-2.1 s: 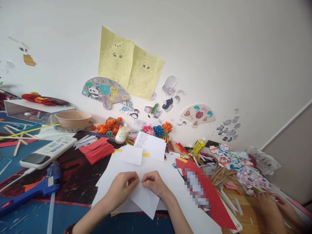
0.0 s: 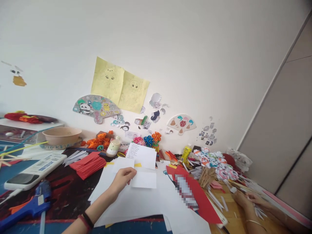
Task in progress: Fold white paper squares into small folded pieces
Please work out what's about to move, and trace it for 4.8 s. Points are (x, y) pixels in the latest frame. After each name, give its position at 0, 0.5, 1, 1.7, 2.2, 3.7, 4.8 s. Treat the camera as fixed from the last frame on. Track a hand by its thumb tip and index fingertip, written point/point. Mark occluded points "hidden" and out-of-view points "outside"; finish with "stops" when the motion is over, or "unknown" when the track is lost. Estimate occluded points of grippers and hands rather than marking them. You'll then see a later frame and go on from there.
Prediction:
creased white paper square: (144, 179) (133, 172) (136, 173) (137, 171) (136, 174) (134, 187) (142, 179)
left hand: (137, 171)/(136, 178) (126, 166)/(127, 170) (136, 182)/(137, 168) (137, 179)/(137, 166) (133, 172)/(136, 171) (134, 176)/(134, 179) (134, 180)/(135, 185)

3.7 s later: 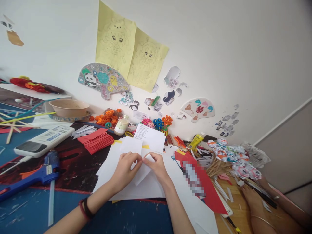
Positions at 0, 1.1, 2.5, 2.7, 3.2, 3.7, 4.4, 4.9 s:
creased white paper square: (142, 172) (151, 164) (139, 179) (136, 175) (130, 166) (131, 165) (131, 157) (139, 166)
left hand: (142, 161)/(142, 164) (142, 165)/(143, 169) (139, 159)/(137, 164) (137, 156)/(135, 161) (130, 149)/(128, 152) (131, 150)/(127, 152) (127, 146)/(124, 148) (136, 157)/(136, 158)
right hand: (144, 158)/(145, 160) (156, 151)/(157, 156) (142, 166)/(141, 168) (141, 167)/(140, 169) (140, 169)/(140, 170) (142, 169)/(141, 171) (147, 160)/(143, 161) (142, 160)/(141, 161)

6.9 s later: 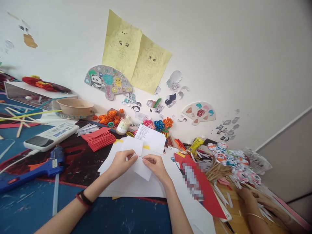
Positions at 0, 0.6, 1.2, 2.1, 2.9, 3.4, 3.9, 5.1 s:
creased white paper square: (142, 169) (143, 169) (141, 166) (138, 148) (145, 154) (142, 158) (141, 171) (139, 182)
left hand: (137, 155)/(133, 161) (139, 156)/(134, 163) (138, 153)/(135, 159) (129, 144)/(127, 151) (143, 158)/(143, 151) (138, 152)/(139, 154) (142, 155)/(142, 159) (144, 162)/(144, 165)
right hand: (144, 160)/(142, 159) (144, 160)/(144, 160) (146, 160)/(146, 159) (148, 160)/(147, 155) (143, 162)/(141, 152) (147, 161)/(144, 154) (146, 162)/(143, 156) (146, 163)/(144, 166)

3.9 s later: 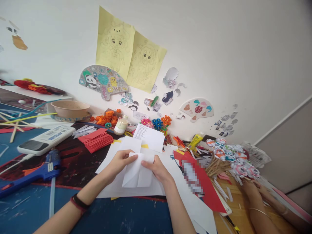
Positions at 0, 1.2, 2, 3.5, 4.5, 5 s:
creased white paper square: (138, 171) (137, 182) (135, 181) (139, 171) (138, 168) (141, 163)
left hand: (139, 155)/(139, 159) (141, 162)/(141, 164) (141, 160)/(141, 163) (134, 158)/(133, 163) (133, 156)/(132, 159) (135, 156)/(132, 159)
right hand: (143, 161)/(141, 155) (143, 162)/(141, 165) (142, 161)/(140, 163) (144, 158)/(143, 160) (146, 156)/(145, 153) (147, 157)/(144, 154)

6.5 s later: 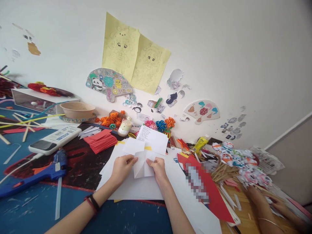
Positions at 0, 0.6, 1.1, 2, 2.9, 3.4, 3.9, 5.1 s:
creased white paper square: (144, 164) (144, 162) (144, 162) (145, 161) (144, 157) (146, 155) (137, 150) (144, 157)
left hand: (137, 158)/(134, 165) (139, 160)/(131, 166) (139, 160)/(129, 166) (139, 159)/(130, 166) (138, 157)/(134, 164) (141, 163)/(137, 171) (138, 157)/(135, 166) (140, 159)/(134, 167)
right hand: (147, 160)/(147, 159) (148, 160)/(146, 157) (147, 161)/(146, 156) (147, 159)/(147, 156) (147, 164)/(146, 165) (147, 162)/(146, 164) (156, 155)/(153, 158) (149, 160)/(148, 161)

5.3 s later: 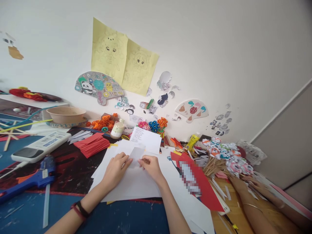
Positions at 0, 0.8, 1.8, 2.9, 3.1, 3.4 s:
creased white paper square: (136, 157) (134, 159) (96, 164) (94, 166) stops
flat white paper square: (127, 147) (127, 147) (127, 147) (129, 147) (141, 153) (151, 153)
left hand: (132, 160)/(128, 166) (130, 158)/(128, 162) (95, 157)/(92, 163) (127, 149)/(128, 152) (136, 154)/(138, 156) (145, 159)/(145, 152)
right hand: (139, 160)/(140, 164) (138, 163)/(138, 167) (137, 163)/(135, 168) (138, 159)/(136, 163) (149, 150)/(139, 151) (152, 149)/(150, 143)

